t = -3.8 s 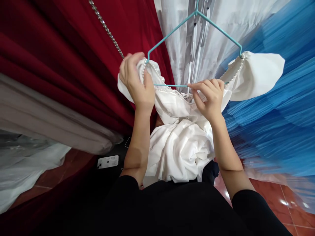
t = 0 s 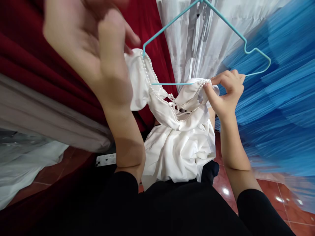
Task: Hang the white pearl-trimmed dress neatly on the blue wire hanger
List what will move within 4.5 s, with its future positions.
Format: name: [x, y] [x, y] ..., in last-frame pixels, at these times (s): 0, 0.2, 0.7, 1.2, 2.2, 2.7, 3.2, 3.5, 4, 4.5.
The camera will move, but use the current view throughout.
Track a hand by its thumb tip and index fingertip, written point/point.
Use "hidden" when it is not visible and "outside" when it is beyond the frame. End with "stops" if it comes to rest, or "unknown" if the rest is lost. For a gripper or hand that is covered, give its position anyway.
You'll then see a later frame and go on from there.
white pearl-trimmed dress: [178, 130] [181, 129] [184, 128] [186, 127] [182, 128] [182, 127] [182, 129] [184, 128] [187, 127] [187, 129]
blue wire hanger: [198, 49] [199, 49] [193, 47] [190, 48] [192, 48] [201, 48] [192, 49] [191, 49] [182, 48] [187, 46]

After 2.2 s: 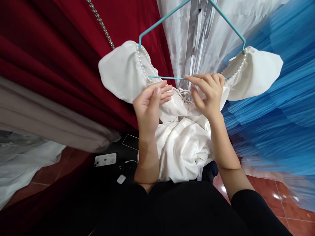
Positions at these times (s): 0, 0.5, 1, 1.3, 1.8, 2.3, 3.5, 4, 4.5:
blue wire hanger: [194, 45] [204, 44] [194, 45] [193, 45] [183, 43] [188, 42] [205, 42] stops
left hand: [157, 81]/[167, 82] [147, 66]/[149, 47] [130, 86]/[137, 81] [164, 85]/[166, 72] [157, 78]/[159, 79] [158, 71]/[162, 75] [128, 36]/[137, 23] [117, 27]/[129, 35] [152, 66]/[147, 64]
right hand: [194, 87]/[185, 78] [202, 86]/[192, 82] [200, 87]/[189, 83] [198, 88]/[188, 81] [248, 65]/[244, 52] [231, 105]/[224, 102] [217, 78]/[210, 78] [216, 78]/[209, 76] [213, 79]/[207, 80]

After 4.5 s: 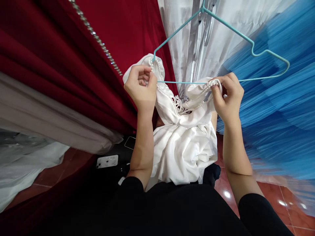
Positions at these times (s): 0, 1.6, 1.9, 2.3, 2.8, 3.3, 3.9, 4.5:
blue wire hanger: [204, 50] [195, 53] [196, 53] [194, 52] [195, 53] [195, 53] [192, 52] [201, 52]
left hand: [155, 71]/[150, 69] [162, 82]/[165, 90] [164, 83]/[166, 91] [163, 83]/[165, 90] [165, 83]/[166, 91] [165, 82]/[165, 90] [155, 87]/[162, 85] [127, 61]/[136, 55]
right hand: [213, 83]/[207, 84] [281, 44]/[281, 39] [273, 57]/[279, 47] [255, 64]/[267, 62] [259, 60]/[260, 64] [240, 70]/[245, 66] [193, 92]/[185, 87] [201, 91]/[194, 86]

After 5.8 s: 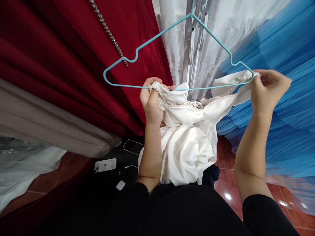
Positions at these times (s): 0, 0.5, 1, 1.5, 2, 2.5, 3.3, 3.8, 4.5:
white pearl-trimmed dress: [185, 131] [184, 133] [178, 132] [176, 131] [177, 131] [182, 132] stops
blue wire hanger: [186, 56] [190, 55] [194, 55] [195, 55] [196, 56] [194, 56] [184, 56] [187, 57] [195, 55]
left hand: [158, 81]/[159, 82] [163, 82]/[165, 83] [118, 92]/[113, 86] [129, 56]/[129, 45] [125, 50]/[136, 52] [159, 79]/[165, 83] [155, 79]/[158, 87] [151, 81]/[163, 85] [127, 66]/[135, 54]
right hand: [249, 74]/[247, 74] [203, 89]/[195, 82] [204, 86]/[197, 82] [204, 88]/[197, 86] [203, 89]/[197, 86] [203, 98]/[205, 100] [249, 55]/[259, 50] [190, 94]/[186, 85] [199, 91]/[189, 88]

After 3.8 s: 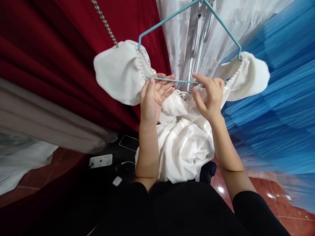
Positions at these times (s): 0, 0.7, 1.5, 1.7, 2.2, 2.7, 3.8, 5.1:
blue wire hanger: [192, 47] [200, 46] [186, 46] [185, 45] [190, 45] [197, 44] [202, 44] [193, 46]
left hand: [151, 73]/[163, 79] [124, 55]/[133, 41] [160, 77]/[162, 75] [159, 76]/[157, 76] [158, 70]/[157, 72] [162, 76]/[163, 75] [153, 31]/[152, 39] [159, 74]/[162, 84]
right hand: [192, 90]/[189, 79] [202, 86]/[192, 83] [226, 68]/[233, 51] [244, 62]/[238, 51] [222, 98]/[216, 97] [218, 81]/[211, 80] [218, 74]/[219, 88] [260, 45]/[258, 51]

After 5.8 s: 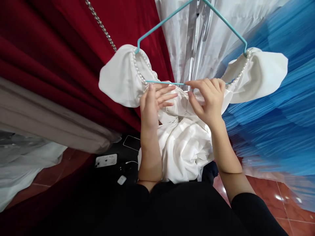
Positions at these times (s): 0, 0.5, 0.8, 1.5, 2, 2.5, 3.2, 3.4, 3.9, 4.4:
white pearl-trimmed dress: [183, 128] [183, 127] [182, 127] [185, 129] [185, 128] [185, 132] [177, 131] [176, 132] [179, 130] [183, 130]
blue wire hanger: [194, 47] [200, 48] [198, 48] [189, 47] [183, 46] [191, 46] [203, 46] stops
left hand: [154, 83]/[169, 89] [146, 64]/[146, 51] [103, 63]/[101, 47] [163, 82]/[168, 82] [158, 78]/[159, 80] [166, 80]/[168, 81] [117, 92]/[111, 85] [99, 65]/[88, 52] [144, 36]/[150, 24] [171, 83]/[177, 81]
right hand: [190, 92]/[184, 86] [196, 90]/[189, 86] [197, 89]/[189, 85] [207, 82]/[206, 66] [264, 56]/[259, 69] [203, 101]/[195, 95] [209, 82]/[207, 86] [209, 83]/[206, 87] [210, 85]/[206, 87] [208, 85]/[202, 84]

